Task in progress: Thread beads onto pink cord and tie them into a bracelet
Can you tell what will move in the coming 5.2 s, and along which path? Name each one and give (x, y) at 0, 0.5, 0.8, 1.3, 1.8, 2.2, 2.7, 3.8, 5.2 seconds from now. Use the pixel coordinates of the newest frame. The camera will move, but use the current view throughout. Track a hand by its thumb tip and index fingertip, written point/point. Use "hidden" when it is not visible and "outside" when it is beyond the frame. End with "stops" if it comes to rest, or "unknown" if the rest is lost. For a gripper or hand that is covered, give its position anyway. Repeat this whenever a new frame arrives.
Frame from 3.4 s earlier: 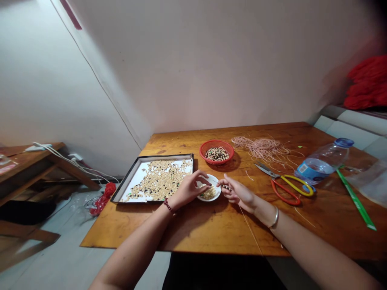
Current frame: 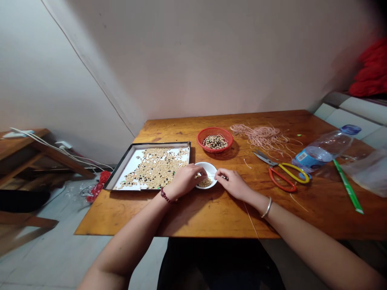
right hand: (217, 177)/(216, 181) (218, 177)/(215, 180) (219, 176)/(216, 178) (219, 176)/(216, 179) (219, 176)/(216, 179) (220, 176)/(217, 179) (219, 177)/(216, 180) (219, 168)/(216, 177) (215, 173)/(219, 178)

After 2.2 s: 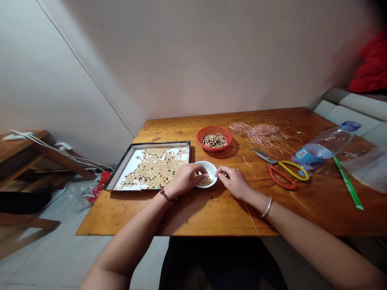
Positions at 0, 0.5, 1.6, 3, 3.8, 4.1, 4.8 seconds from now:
left hand: (206, 176)/(206, 175) (207, 177)/(206, 175) (209, 177)/(207, 176) (206, 174)/(204, 172) (198, 171)/(198, 172) (194, 176)/(197, 176) (197, 178)/(197, 181)
right hand: (219, 175)/(216, 178) (219, 175)/(215, 178) (218, 167)/(216, 176) (215, 172)/(219, 176) (216, 171)/(216, 176) (215, 174)/(216, 178) (214, 175)/(215, 179)

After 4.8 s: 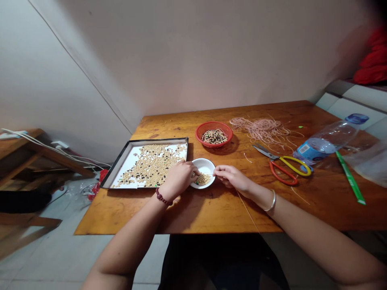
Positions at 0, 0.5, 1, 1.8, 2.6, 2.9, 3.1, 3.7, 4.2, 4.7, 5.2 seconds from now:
left hand: (197, 175)/(196, 178) (200, 173)/(199, 173) (207, 173)/(205, 169) (209, 173)/(207, 172) (209, 173)/(207, 172) (209, 174)/(208, 172) (210, 175)/(210, 173) (211, 174)/(210, 172) (211, 174)/(211, 172) (209, 172)/(209, 172) (205, 169)/(205, 168)
right hand: (214, 173)/(214, 176) (214, 169)/(216, 173) (215, 172)/(218, 175) (215, 172)/(217, 175) (215, 169)/(217, 174) (216, 170)/(217, 174) (215, 170)/(215, 174) (218, 164)/(215, 171) (218, 165)/(213, 171) (219, 162)/(217, 172) (215, 170)/(218, 173)

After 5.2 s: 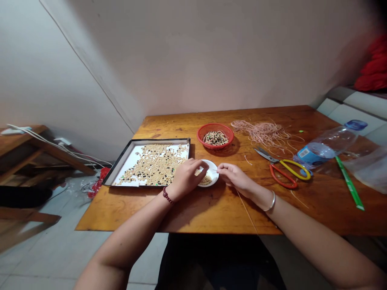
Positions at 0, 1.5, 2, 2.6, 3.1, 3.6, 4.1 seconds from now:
left hand: (206, 169)/(206, 169) (170, 169)/(170, 172) (171, 169)/(172, 170) (170, 169)/(170, 172) (195, 168)/(196, 168) (206, 175)/(206, 170) (207, 176)/(206, 171)

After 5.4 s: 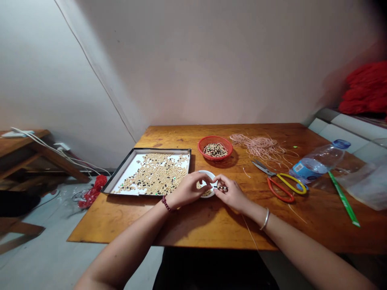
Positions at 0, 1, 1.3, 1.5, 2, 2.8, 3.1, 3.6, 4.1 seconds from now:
pink cord strung with beads: (221, 188) (228, 183) (226, 184) (227, 185) (225, 186) (223, 187) (223, 187) (223, 188) (222, 184)
left hand: (211, 186)/(213, 185) (199, 179)/(199, 179) (201, 181)/(203, 179) (202, 184)/(203, 181) (204, 190)/(203, 187) (205, 186)/(204, 185) (207, 187)/(205, 185) (209, 188)/(210, 187) (206, 179)/(202, 178)
right hand: (214, 189)/(213, 183) (221, 181)/(222, 183) (219, 184)/(220, 185) (219, 184)/(219, 185) (218, 186)/(218, 186) (217, 188)/(217, 188) (217, 187)/(217, 188) (217, 187)/(217, 187) (216, 184)/(214, 186)

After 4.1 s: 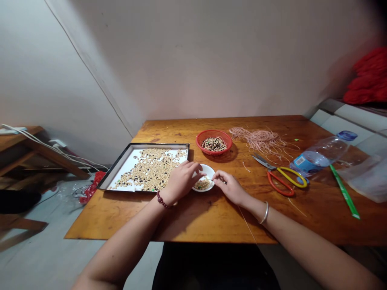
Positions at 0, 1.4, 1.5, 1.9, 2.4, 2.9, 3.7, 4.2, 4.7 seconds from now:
pink cord strung with beads: (220, 180) (223, 181) (222, 180) (222, 181) (222, 181) (220, 180) (220, 180) (219, 188) (218, 190)
left hand: (204, 175)/(200, 173) (205, 179)/(207, 179) (205, 179)/(206, 179) (206, 179)/(207, 179) (207, 179)/(207, 179) (210, 183)/(210, 183) (209, 181)/(209, 180) stops

